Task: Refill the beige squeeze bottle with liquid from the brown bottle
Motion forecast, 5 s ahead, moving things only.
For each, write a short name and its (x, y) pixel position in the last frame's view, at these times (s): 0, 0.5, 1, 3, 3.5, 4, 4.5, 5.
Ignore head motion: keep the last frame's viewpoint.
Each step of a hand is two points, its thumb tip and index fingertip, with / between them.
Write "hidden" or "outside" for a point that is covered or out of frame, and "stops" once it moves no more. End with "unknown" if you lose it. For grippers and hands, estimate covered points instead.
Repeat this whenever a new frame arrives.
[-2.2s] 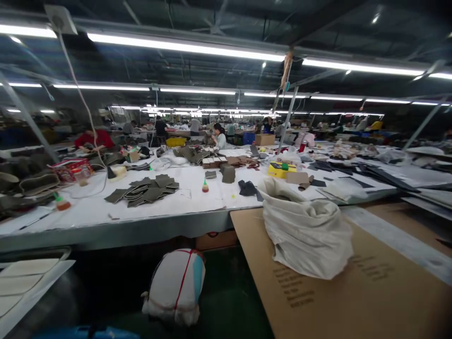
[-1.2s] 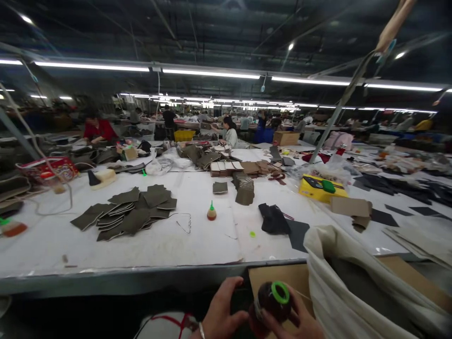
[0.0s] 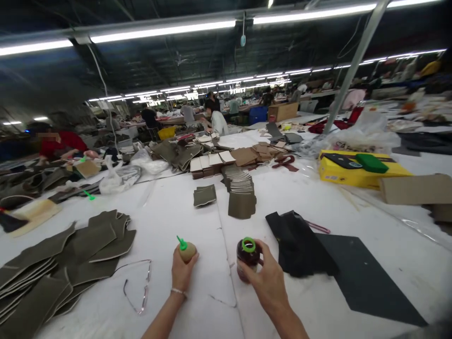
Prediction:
beige squeeze bottle: (187, 252) (191, 251) (194, 251) hidden hidden hidden hidden outside
green nozzle cap: (182, 244) (186, 242) (186, 242) outside outside outside outside outside
left hand: (198, 251)/(186, 244) (196, 256)/(186, 248) (178, 267)/(170, 257) unknown
right hand: (245, 259)/(254, 241) (232, 268)/(247, 249) (210, 291)/(234, 266) outside outside outside outside outside

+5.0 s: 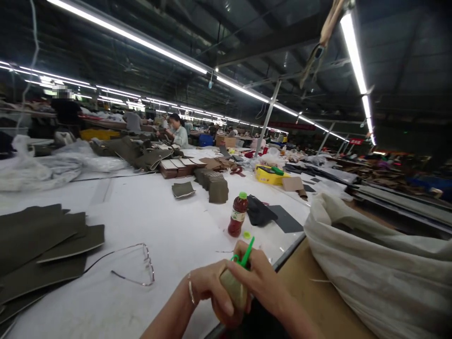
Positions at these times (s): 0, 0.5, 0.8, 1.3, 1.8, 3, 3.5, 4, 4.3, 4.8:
beige squeeze bottle: (233, 290) (235, 267) (229, 299) (235, 268) (231, 303) (230, 305) (222, 256) (217, 250) (214, 244) (213, 244)
green nozzle cap: (244, 259) (245, 247) (240, 262) (241, 249) (243, 266) (241, 271) (276, 227) (265, 211) (263, 208) (262, 212)
left hand: (231, 316)/(246, 302) (250, 279)/(242, 257) outside/(244, 316) (245, 271)/(237, 258) (218, 331)/(238, 318) (217, 335)/(246, 325) (235, 271)/(228, 250) (222, 255)/(219, 240) (215, 249)/(212, 234) (211, 241)/(211, 242)
right hand: (232, 258)/(240, 268) (233, 243)/(239, 249) (226, 268)/(237, 269) (234, 246)/(237, 248) (227, 275)/(237, 273) (245, 278)/(237, 275) (278, 220)/(267, 224) unknown

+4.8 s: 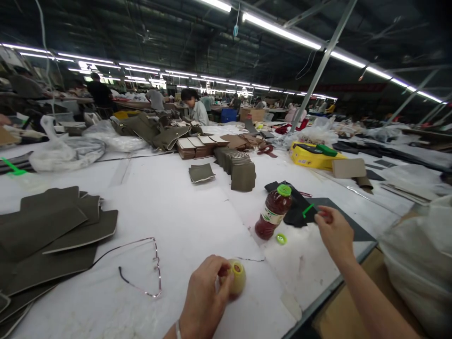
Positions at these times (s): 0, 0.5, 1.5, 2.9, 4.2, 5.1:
beige squeeze bottle: (235, 279) (242, 285) (242, 288) (238, 291) (238, 294) (237, 309)
left hand: (231, 273)/(233, 274) (230, 280)/(237, 288) (239, 296)/(233, 303) (230, 281)/(230, 286) outside outside
right hand: (315, 216)/(317, 209) (240, 289)/(236, 267) (243, 292)/(240, 272) (237, 289)/(237, 273) (243, 300)/(245, 261) (305, 338)/outside

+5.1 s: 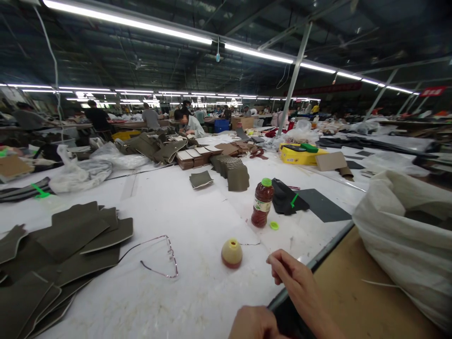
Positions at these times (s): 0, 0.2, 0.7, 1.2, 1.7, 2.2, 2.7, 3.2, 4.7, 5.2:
left hand: outside (234, 281)/(236, 274) (237, 259)/(235, 238) (240, 257)/(238, 240) (239, 256)/(237, 240) (236, 255)/(233, 237) (239, 256)/(235, 238) (237, 261)/(236, 240) unknown
right hand: (270, 257)/(271, 272) (256, 259)/(257, 266) (234, 249)/(236, 245) (238, 250)/(237, 246) (240, 249)/(236, 252) (240, 246)/(236, 253) (246, 242)/(244, 249) (281, 239)/(279, 244) (245, 245)/(240, 249) (316, 300)/(311, 299)

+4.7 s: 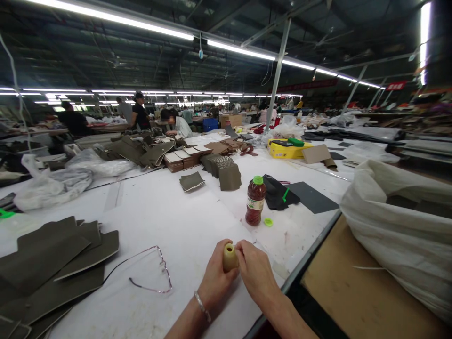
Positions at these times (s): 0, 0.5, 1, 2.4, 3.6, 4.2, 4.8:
brown bottle with green neck: (255, 201) (255, 201) (255, 201) outside hidden hidden hidden
beige squeeze bottle: hidden (229, 257) (232, 258) (333, 313) hidden hidden hidden
right hand: (240, 250)/(235, 255) (316, 302)/(311, 301) (318, 282)/(311, 269) outside/(417, 324) unknown

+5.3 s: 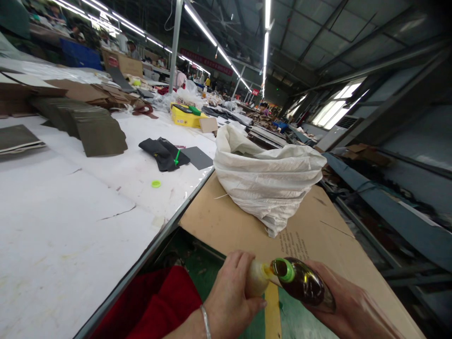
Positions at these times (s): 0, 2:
brown bottle with green neck: (303, 284) (311, 273)
left hand: (264, 311)/(258, 262) (262, 298)/(264, 259)
right hand: (303, 293)/(293, 269) (334, 289)/(321, 275)

